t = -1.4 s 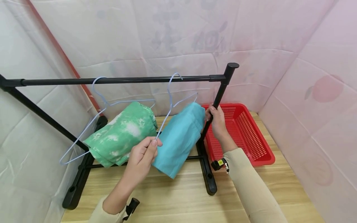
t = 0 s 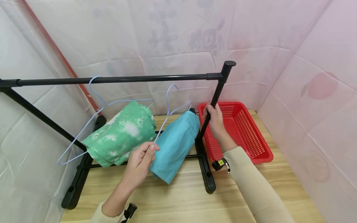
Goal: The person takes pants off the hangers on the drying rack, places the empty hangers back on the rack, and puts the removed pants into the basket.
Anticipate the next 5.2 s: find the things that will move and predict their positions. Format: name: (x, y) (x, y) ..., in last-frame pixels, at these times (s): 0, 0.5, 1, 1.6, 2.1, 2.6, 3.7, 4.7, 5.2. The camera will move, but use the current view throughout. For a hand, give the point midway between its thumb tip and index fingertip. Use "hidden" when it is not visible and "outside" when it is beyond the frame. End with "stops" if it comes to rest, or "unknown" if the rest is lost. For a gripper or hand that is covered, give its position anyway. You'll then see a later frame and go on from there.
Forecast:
right hand: (214, 107) (225, 106) (219, 122) (208, 131) (206, 134) (205, 137) (200, 143) (194, 142) (192, 141)

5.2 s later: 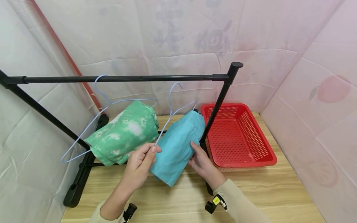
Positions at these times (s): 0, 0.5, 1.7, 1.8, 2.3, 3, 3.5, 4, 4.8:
right hand: (195, 142) (196, 141) (198, 140) (198, 139) (201, 135) (199, 133) (201, 131) (201, 134) (199, 137)

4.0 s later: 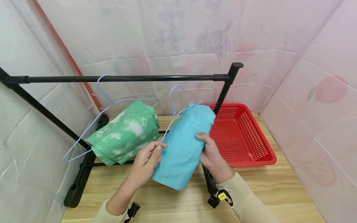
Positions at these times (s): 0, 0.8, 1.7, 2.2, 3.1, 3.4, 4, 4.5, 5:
turquoise folded pants: (184, 147) (182, 149) (183, 146) (184, 144) (189, 142) (191, 141) (192, 140) (194, 138) (196, 138)
light blue wire hanger: (173, 119) (171, 118) (168, 118) (166, 119) stops
right hand: (201, 133) (200, 137) (200, 135) (203, 133) (210, 130) (213, 129) (215, 128) (216, 127) (219, 126)

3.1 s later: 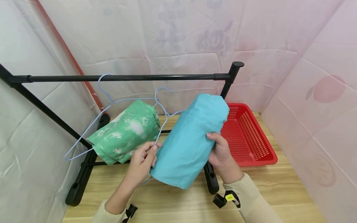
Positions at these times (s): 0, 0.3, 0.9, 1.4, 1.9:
turquoise folded pants: (190, 141) (192, 140) (193, 139) (194, 138) (196, 137)
right hand: (211, 129) (214, 128) (216, 128) (216, 126) (219, 125)

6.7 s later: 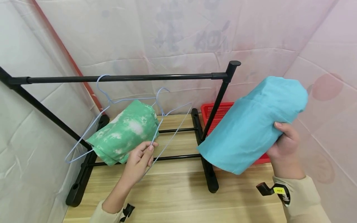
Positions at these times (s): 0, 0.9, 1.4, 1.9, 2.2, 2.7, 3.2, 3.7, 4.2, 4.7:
turquoise folded pants: (254, 125) (251, 118) (249, 115) (246, 118) (245, 119) (239, 123) (237, 125) (243, 122) (246, 124) (235, 126)

